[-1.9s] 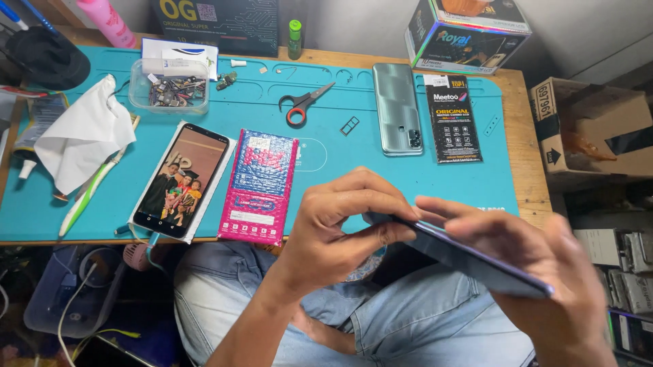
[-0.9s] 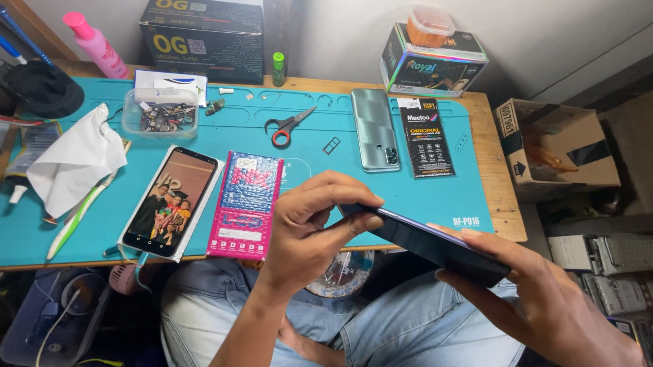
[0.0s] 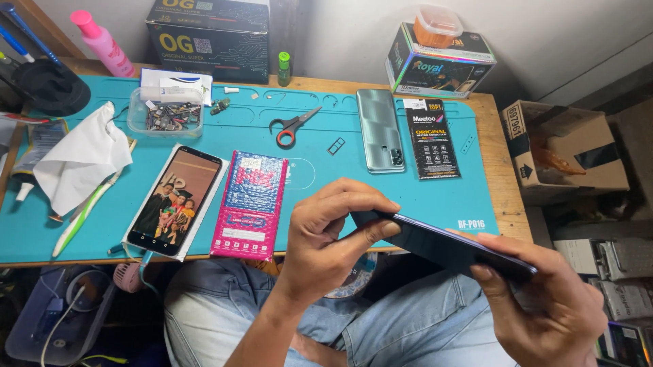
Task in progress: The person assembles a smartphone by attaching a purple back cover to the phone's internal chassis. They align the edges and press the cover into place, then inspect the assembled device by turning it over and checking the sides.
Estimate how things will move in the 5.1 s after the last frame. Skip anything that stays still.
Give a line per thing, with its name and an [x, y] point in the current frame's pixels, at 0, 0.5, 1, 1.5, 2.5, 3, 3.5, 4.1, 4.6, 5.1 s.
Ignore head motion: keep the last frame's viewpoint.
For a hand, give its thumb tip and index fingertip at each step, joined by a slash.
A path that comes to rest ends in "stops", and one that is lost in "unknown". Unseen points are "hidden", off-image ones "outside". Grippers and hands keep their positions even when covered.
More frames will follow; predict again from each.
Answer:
purple smartphone: [445, 246] [451, 254] [452, 252] [450, 254] [480, 304] [427, 274] [417, 272] [413, 254] [413, 247] [439, 265]
left hand: [396, 224]/[394, 210] [432, 244]/[436, 231] [437, 243]/[451, 240] [410, 248]/[399, 202] [422, 278]/[426, 271] [374, 224]/[394, 220] [373, 216]/[384, 243] [370, 201]/[381, 224] [371, 193]/[382, 216] [393, 224]/[399, 211]
right hand: [477, 264]/[493, 241] [474, 260]/[484, 246] [454, 260]/[479, 251] [479, 268]/[496, 253] [517, 279]/[418, 261] [418, 280]/[421, 225] [405, 279]/[414, 223] [400, 256]/[415, 216] [400, 247]/[414, 209] [445, 245]/[390, 234]

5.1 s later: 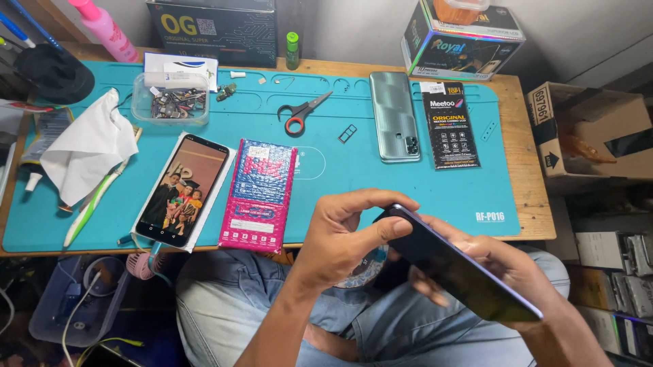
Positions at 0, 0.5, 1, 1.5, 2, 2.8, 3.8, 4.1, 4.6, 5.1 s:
purple smartphone: [457, 267] [439, 251] [443, 260] [456, 241] [457, 244] [456, 266] [455, 263] [452, 254] [436, 273] [432, 267]
left hand: [408, 223]/[415, 208] [403, 236]/[405, 218] [429, 258]/[429, 247] [390, 219]/[403, 193] [406, 222]/[410, 192] [431, 255]/[422, 236] [418, 252]/[418, 245] [410, 244]/[411, 233] [423, 246]/[432, 237] [426, 238]/[436, 228]
right hand: [465, 245]/[403, 230] [445, 270]/[443, 236] [446, 273]/[446, 250] [477, 247]/[484, 231] [477, 248]/[487, 232] [452, 272]/[467, 252] [448, 274]/[461, 250] [451, 270]/[460, 242] [514, 290]/[460, 263] [438, 246]/[408, 282]

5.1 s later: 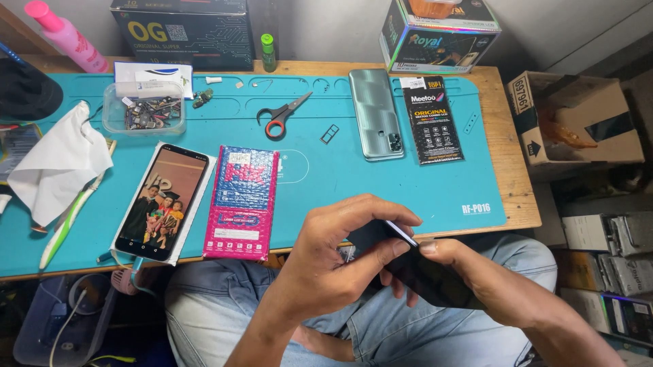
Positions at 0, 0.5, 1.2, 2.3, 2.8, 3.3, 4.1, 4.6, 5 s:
purple smartphone: [416, 267] [418, 270] [415, 271] [457, 226] [441, 191] [389, 230] [417, 172] [409, 177] [417, 172]
left hand: [407, 240]/[415, 229] [413, 247]/[424, 235] [408, 245]/[426, 229] [460, 187]/[466, 166] [455, 223]/[433, 164] [375, 216]/[342, 159] [391, 223]/[391, 206] [393, 210]/[395, 205] [400, 211]/[402, 201]
right hand: [422, 245]/[395, 282] [421, 246]/[397, 290] [423, 246]/[395, 286] [460, 213]/[423, 259] [469, 171]/[406, 185] [406, 246]/[380, 222] [419, 135]/[410, 126] [406, 137]/[411, 119] [416, 132]/[417, 118]

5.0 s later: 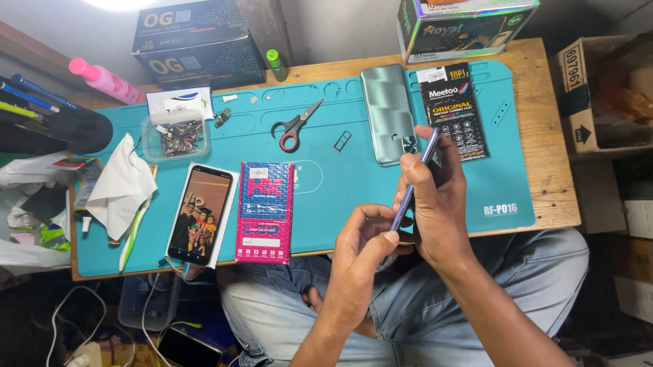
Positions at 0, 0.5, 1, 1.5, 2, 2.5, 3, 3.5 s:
purple smartphone: [410, 194] [409, 197] [415, 199] [406, 214] [382, 188] [410, 186] [394, 207] [393, 208]
left hand: [392, 234]/[398, 220] [390, 235]/[398, 222] [386, 252]/[392, 227] [361, 213]/[372, 189] [360, 217]/[356, 201] [383, 255]/[391, 222] [378, 220]/[382, 175] [383, 228]/[373, 152]
right hand: [405, 158]/[414, 134] [406, 157]/[416, 134] [408, 154]/[411, 143] [374, 221]/[390, 146] [424, 178]/[440, 148] [394, 225]/[418, 141] [378, 258]/[388, 170] [379, 258]/[385, 170]

